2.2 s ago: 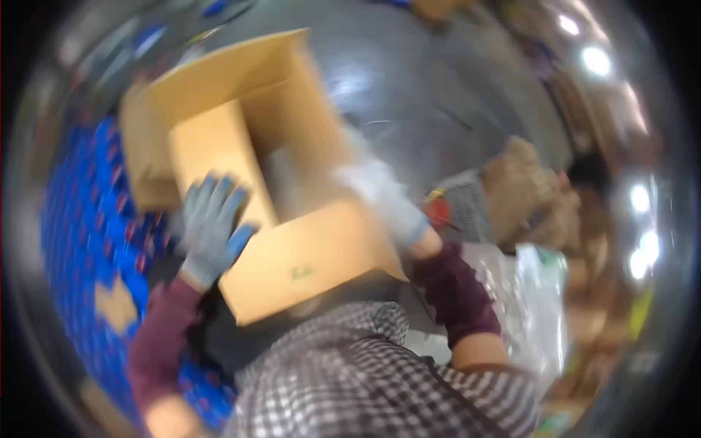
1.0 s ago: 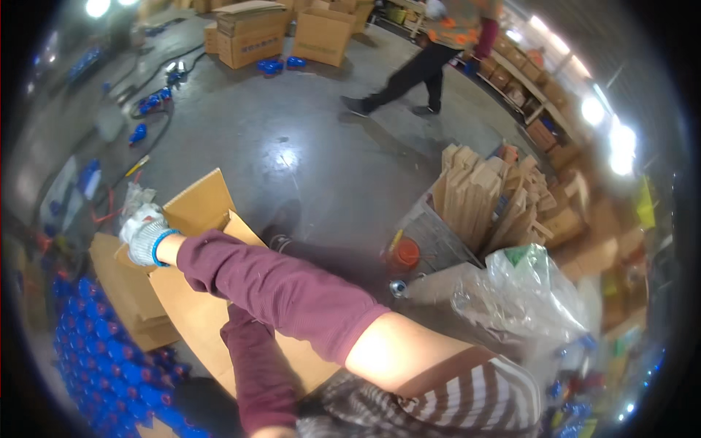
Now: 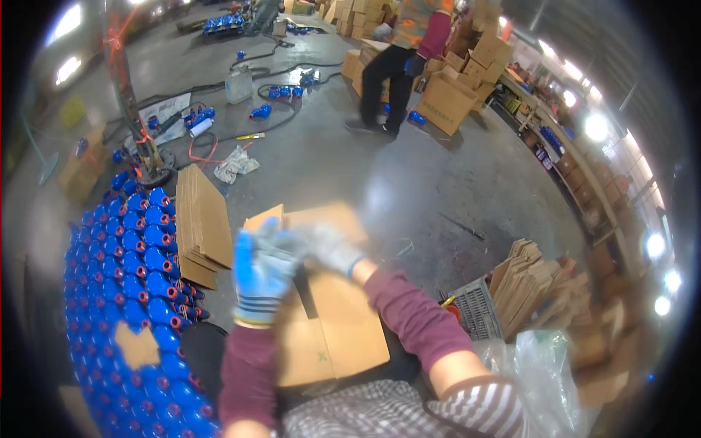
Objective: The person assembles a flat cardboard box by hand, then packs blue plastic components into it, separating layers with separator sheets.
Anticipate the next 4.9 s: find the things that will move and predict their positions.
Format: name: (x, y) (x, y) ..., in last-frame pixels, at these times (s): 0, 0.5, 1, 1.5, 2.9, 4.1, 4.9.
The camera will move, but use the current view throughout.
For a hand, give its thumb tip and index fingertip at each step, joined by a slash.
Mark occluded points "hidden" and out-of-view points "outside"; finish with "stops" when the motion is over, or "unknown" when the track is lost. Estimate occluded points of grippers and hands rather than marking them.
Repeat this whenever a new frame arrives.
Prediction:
cardboard box: (320, 296) (311, 270) (312, 253) (334, 259) (267, 275) (235, 300) (235, 265)
clear plastic strip bundle: (402, 249) (402, 249) (402, 249) (402, 249) (402, 249) (378, 332) (384, 354)
left hand: (240, 235)/(265, 223) (228, 264)/(250, 250) (238, 260)/(262, 253) (259, 295)/(272, 294) (233, 300)/(231, 290) (220, 319)/(217, 315) (213, 303)/(209, 298)
right hand: (306, 242)/(305, 227) (371, 200)/(360, 192) (368, 256)/(362, 238) (404, 258)/(397, 259) (337, 302)/(337, 289) (384, 375)/(389, 377) (376, 380)/(375, 382)

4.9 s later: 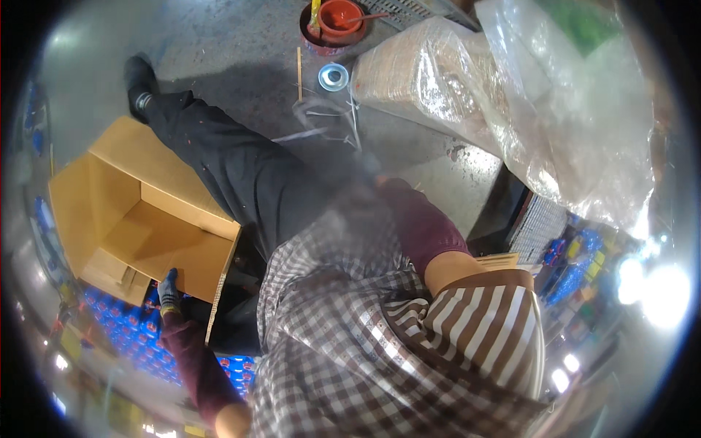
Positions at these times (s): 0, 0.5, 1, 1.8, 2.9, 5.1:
cardboard box: (148, 219) (139, 219) (156, 215) (156, 215) (156, 215) (187, 218)
clear plastic strip bundle: (326, 118) (372, 80) (291, 68) (106, 335) (79, 249) (188, 151)
right hand: (347, 155)/(348, 154) (378, 90)/(384, 95) unknown

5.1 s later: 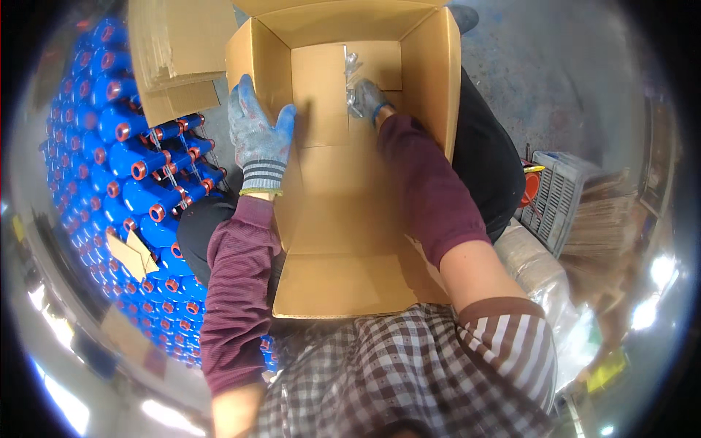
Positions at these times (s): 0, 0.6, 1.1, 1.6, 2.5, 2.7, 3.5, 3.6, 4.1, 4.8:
cardboard box: (348, 148) (355, 134) (357, 117) (358, 125) (351, 119) (352, 113) (432, 266) (432, 266) (432, 266) (354, 180)
cardboard separator sheet: hidden hidden hidden (200, 6) (144, 15) (124, 27) (302, 127) (201, 146) (328, 116) (328, 116)
cardboard separator sheet: hidden hidden hidden hidden hidden hidden hidden (444, 68) (580, 114) (393, 119)
left hand: (287, 107)/(243, 77) (270, 100)/(242, 74) (233, 55)/(209, 43) (198, 35)/(177, 44) (161, 61)/(150, 49) (100, 120)/(83, 120) (230, 316)/(204, 274) (208, 309)/(187, 287) (292, 198)/(270, 170) (300, 193)/(291, 183)
right hand: (352, 87)/(346, 93) (431, 121)/(462, 83) (436, 135)/(458, 102) (438, 140)/(458, 105) (412, 122)/(435, 98) (418, 122)/(440, 97) (502, 168)/(484, 133) (543, 137)/(532, 109) (600, 194)/(594, 174) (437, 156)/(453, 132)

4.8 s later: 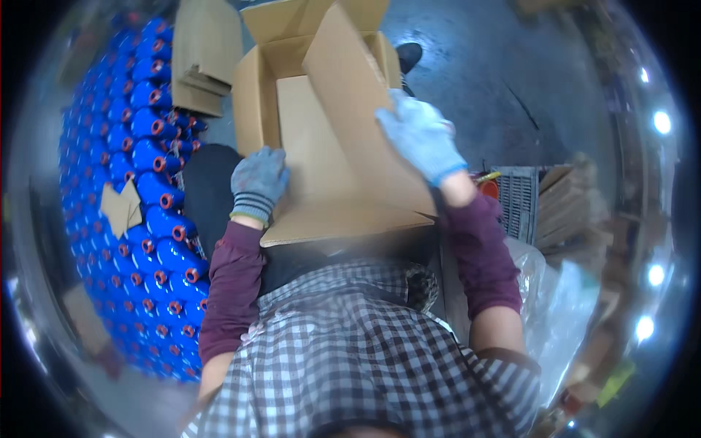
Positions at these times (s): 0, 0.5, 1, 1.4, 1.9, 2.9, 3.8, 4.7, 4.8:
cardboard box: (326, 131) (385, 123) (349, 103) (322, 117) (324, 107) (333, 115) (334, 114) (333, 112) (339, 109)
cardboard separator sheet: (359, 109) (371, 112) (369, 124) stops
left hand: (284, 170)/(278, 161) (288, 155)/(285, 140) (330, 177)/(337, 161) (248, 247)/(196, 240) (266, 232)/(220, 228) outside (256, 188)/(220, 168) (257, 180)/(225, 159) (262, 179)/(229, 157)
right hand: (387, 118)/(397, 100) (353, 183)/(387, 135) (378, 170)/(392, 144) (377, 173)/(367, 144) (385, 172)/(387, 146) (379, 173)/(398, 136) (388, 176)/(403, 143) stops

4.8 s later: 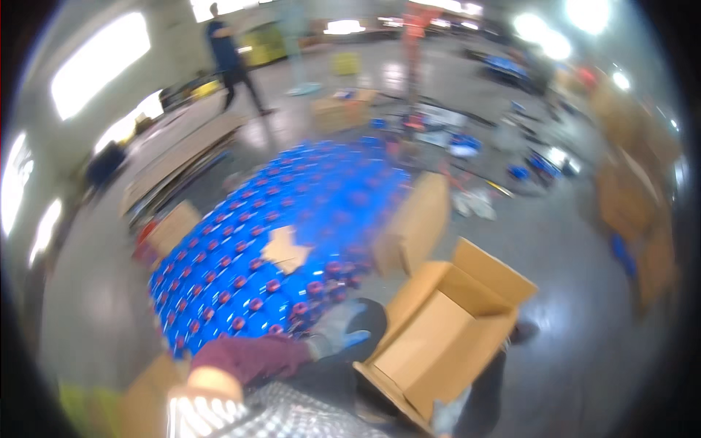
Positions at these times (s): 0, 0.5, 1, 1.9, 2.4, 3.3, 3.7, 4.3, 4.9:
cardboard box: (444, 334) (435, 336) (437, 331) (431, 327) (434, 332) stops
left hand: (366, 336)/(361, 307) (344, 333)/(344, 303) (354, 333)/(350, 306) (346, 334)/(343, 307) (348, 333)/(346, 304) (346, 328)/(345, 301) (340, 323)/(343, 305) (334, 317)/(340, 301) (335, 317)/(339, 301)

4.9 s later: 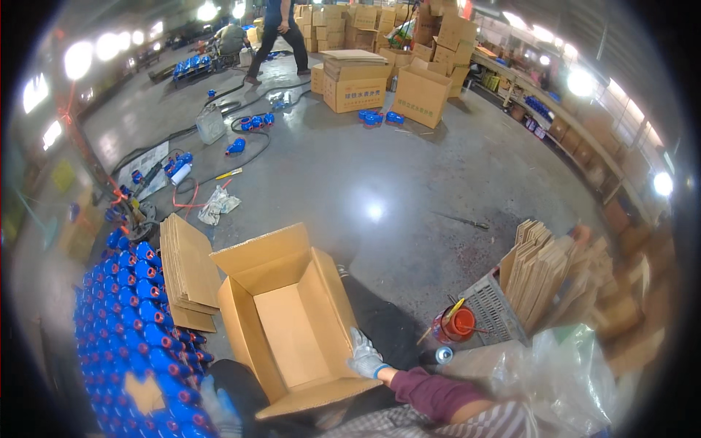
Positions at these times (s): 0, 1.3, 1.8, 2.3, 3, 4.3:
cardboard box: (290, 323) (301, 323) (280, 331) (280, 331) (280, 331) (259, 287)
blue component with red caps: hidden (190, 435) (193, 433) (194, 413) (287, 358) (267, 347)
left hand: (221, 393)/(210, 380) (246, 410)/(225, 398) (213, 416)/(199, 410) outside/(194, 429) (265, 424)/(233, 407) (229, 362)/(228, 357)
right hand: (347, 360)/(356, 329) (363, 353)/(366, 320) (341, 320)/(342, 301) (228, 392)/(215, 385) (286, 358)/(291, 359) (313, 324)/(316, 323)

